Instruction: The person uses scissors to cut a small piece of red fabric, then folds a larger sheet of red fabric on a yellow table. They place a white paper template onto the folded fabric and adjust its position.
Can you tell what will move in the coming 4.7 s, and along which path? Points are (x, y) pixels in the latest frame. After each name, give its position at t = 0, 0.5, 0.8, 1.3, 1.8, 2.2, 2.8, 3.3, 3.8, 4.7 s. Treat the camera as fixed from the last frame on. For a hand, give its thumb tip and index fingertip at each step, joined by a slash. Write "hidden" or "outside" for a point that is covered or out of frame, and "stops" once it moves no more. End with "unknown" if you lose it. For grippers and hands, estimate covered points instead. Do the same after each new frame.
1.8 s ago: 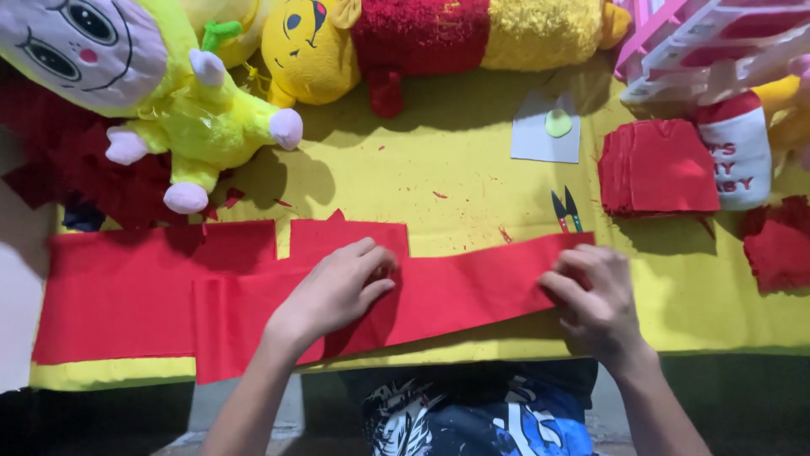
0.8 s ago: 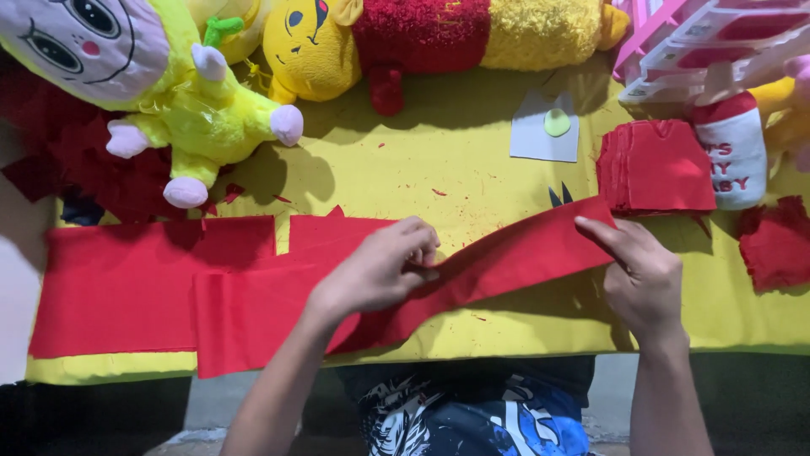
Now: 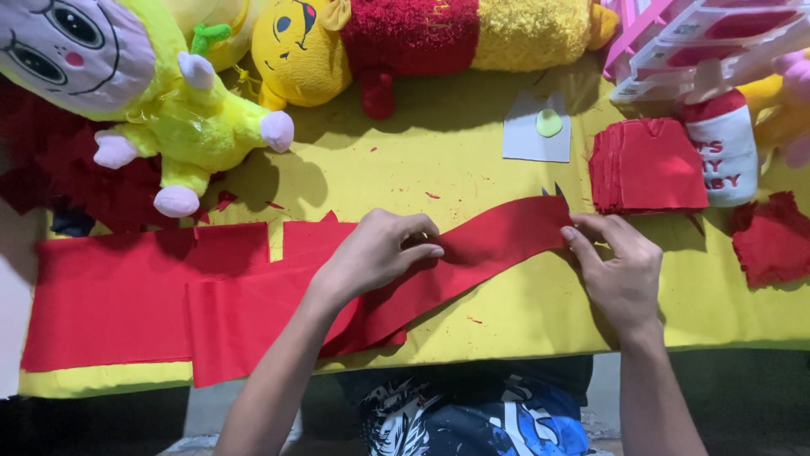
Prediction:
long red fabric strip: (399, 294) (436, 293) (419, 304) (414, 308) (410, 303) (394, 294) (383, 272) (383, 268) stops
pale green tailor's chalk: (548, 123) (548, 123) (548, 123) (548, 123) (548, 123) (548, 123) (548, 123) (548, 123) (537, 131) (526, 159)
left hand: (439, 252)/(436, 246) (439, 282)/(427, 279) (437, 258)/(436, 260) (438, 267)/(436, 266) (434, 256)/(422, 258) (422, 239)/(416, 233) (496, 313)/(491, 256) (508, 283)/(491, 234) (499, 252)/(495, 221) (486, 232)/(485, 225)
right hand: (563, 236)/(572, 220) (627, 273)/(627, 293) (638, 269)/(641, 293) (624, 256)/(625, 278) (621, 247)/(611, 262) (567, 239)/(594, 225) (496, 297)/(498, 245) (526, 207)/(526, 186) (519, 155)/(521, 132) (525, 168)/(514, 146)

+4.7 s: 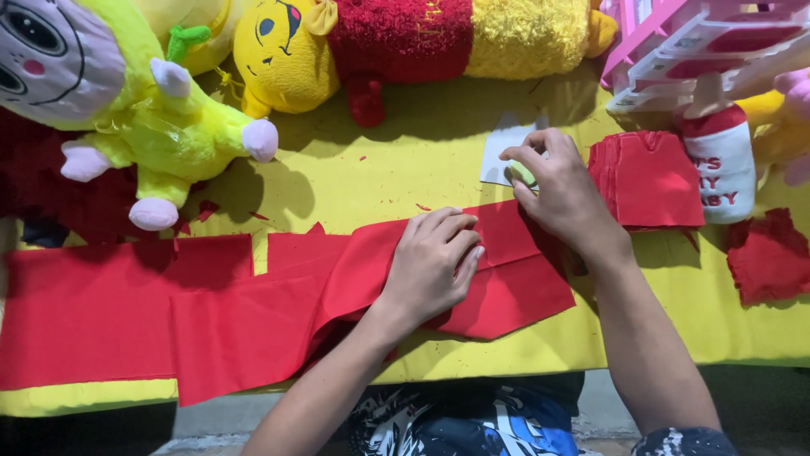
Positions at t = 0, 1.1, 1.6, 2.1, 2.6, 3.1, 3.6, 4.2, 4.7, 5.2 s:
white paper template: (504, 152) (513, 144) (552, 132) (514, 227) (498, 253) (496, 246) (499, 241) stops
pale green tailor's chalk: (520, 172) hidden hidden (551, 145) stops
left hand: (478, 249)/(477, 241) (474, 251)/(473, 241) (481, 251)/(478, 243) (468, 237)/(458, 203) (462, 246)/(463, 224) (469, 242)/(464, 224) (472, 263)/(464, 226) (471, 270)/(464, 227) stops
right hand: (519, 180)/(507, 158) (483, 172)/(494, 174) (581, 119)/(576, 112) (540, 172)/(534, 166) (521, 225)/(520, 205) (520, 230)/(520, 211) (513, 241)/(516, 217) (523, 261)/(519, 235) (521, 264)/(521, 251) (520, 265)/(519, 252)

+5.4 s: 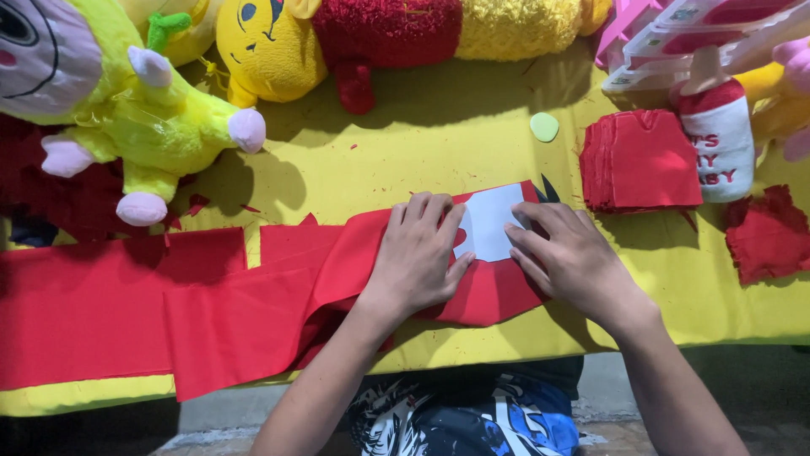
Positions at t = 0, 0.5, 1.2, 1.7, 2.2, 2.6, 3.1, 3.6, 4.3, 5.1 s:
white paper template: (490, 222) (496, 230) (503, 230) (509, 229) (510, 230) (509, 230) (510, 230) (509, 232) (510, 244) (515, 253)
left hand: (465, 255)/(461, 211) (462, 254)/(464, 209) (480, 259)/(476, 216) (492, 267)/(480, 218) (489, 268)/(481, 220) (491, 269)/(483, 222) (489, 268)/(482, 222) (489, 270)/(482, 223) (485, 274)/(481, 232) (487, 277)/(487, 239)
right hand: (516, 250)/(513, 237) (517, 263)/(515, 242) (511, 280)/(503, 252) (521, 272)/(515, 245) (548, 267)/(525, 245) (549, 267)/(528, 246) (548, 267)/(527, 248) (546, 267)/(528, 251) (543, 268)/(529, 259) (561, 264)/(542, 265)

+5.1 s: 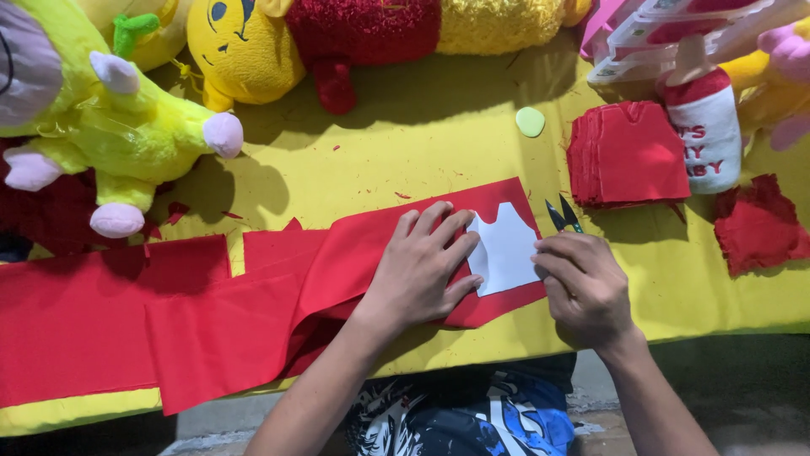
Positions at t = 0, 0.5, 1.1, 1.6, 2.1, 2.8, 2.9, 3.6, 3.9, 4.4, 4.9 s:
white paper template: (504, 252) (508, 258) (511, 266) (512, 268) (513, 267) (510, 266) (509, 265) (514, 265) (496, 246) (485, 240) (479, 233)
left hand: (476, 277)/(475, 238) (484, 285)/(480, 243) (489, 297)/(482, 250) (490, 298)/(483, 254) (507, 317)/(492, 273) (506, 309)/(495, 279) (506, 302)/(494, 279) (506, 313)/(497, 279) (489, 294)/(485, 258) (478, 286)/(476, 266) (420, 278)/(427, 258)
right hand: (551, 262)/(532, 264) (561, 258)/(545, 271) (558, 280)/(541, 282) (555, 282)/(537, 283) (545, 287)/(543, 279) (540, 290)/(529, 268) (538, 291)/(528, 267) (557, 286)/(552, 275) (537, 284)/(523, 269) (502, 292)/(491, 261) (516, 247)/(505, 215)

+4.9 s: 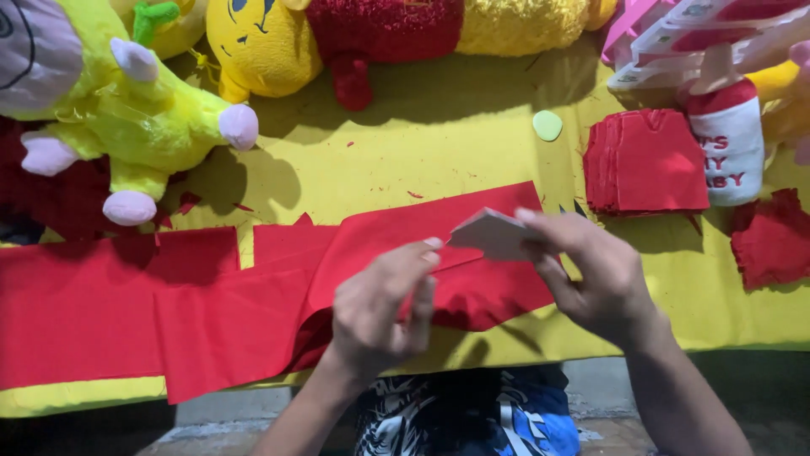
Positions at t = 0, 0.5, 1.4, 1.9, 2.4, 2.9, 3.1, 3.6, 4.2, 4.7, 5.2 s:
long red fabric strip: (348, 269) (348, 269) (348, 269) (348, 269) (348, 269) (348, 269) (348, 269) (348, 269) (348, 269) (348, 269) (362, 279)
white paper template: (494, 234) (452, 241) (453, 239) (459, 238) (503, 237) (495, 227) (495, 227) (499, 226) (499, 226) (498, 225) (490, 226)
left hand: (432, 277)/(440, 258) (422, 268)/(423, 241) (431, 274)/(426, 241) (424, 271)/(420, 238) (424, 271)/(420, 239) (425, 269)/(426, 242) (438, 269)/(434, 234) (466, 267)/(471, 231) (472, 279)/(471, 234) (460, 278)/(460, 229) (348, 270)/(337, 259)
right hand: (530, 250)/(521, 217) (458, 222)/(449, 199) (464, 237)/(460, 199) (457, 266)/(459, 200) (537, 225)/(526, 223) (525, 215)/(511, 204) (514, 227)/(510, 188) (517, 225)/(506, 190) (521, 225)/(518, 188) (523, 224)/(521, 198) (494, 263)/(493, 231)

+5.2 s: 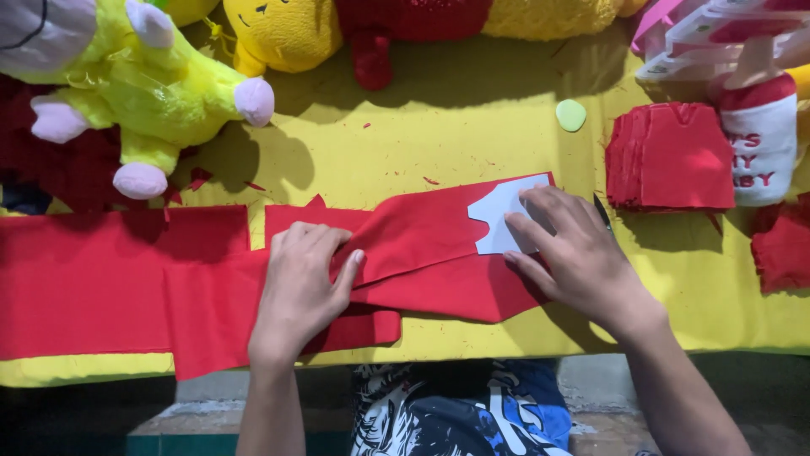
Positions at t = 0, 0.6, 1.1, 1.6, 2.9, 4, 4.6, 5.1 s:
long red fabric strip: (377, 263) (401, 249) (376, 247) (374, 254) (402, 296) (408, 257) (416, 257) (415, 254)
white paper template: (509, 215) (504, 209) (542, 205) (606, 220) (610, 254) (559, 195) (547, 199) (546, 194)
left hand: (361, 254)/(350, 242) (385, 219)/(376, 216) (339, 242)/(346, 186) (299, 207)/(289, 206) (279, 246)/(275, 231) (369, 321)/(334, 240) (441, 297)/(416, 219) (427, 299)/(396, 217)
right hand: (510, 253)/(511, 221) (486, 208)/(479, 157) (546, 166)/(545, 151) (584, 169)/(591, 139) (558, 213)/(570, 219) (520, 244)/(527, 198) (537, 243)/(542, 201) (540, 238)/(539, 199)

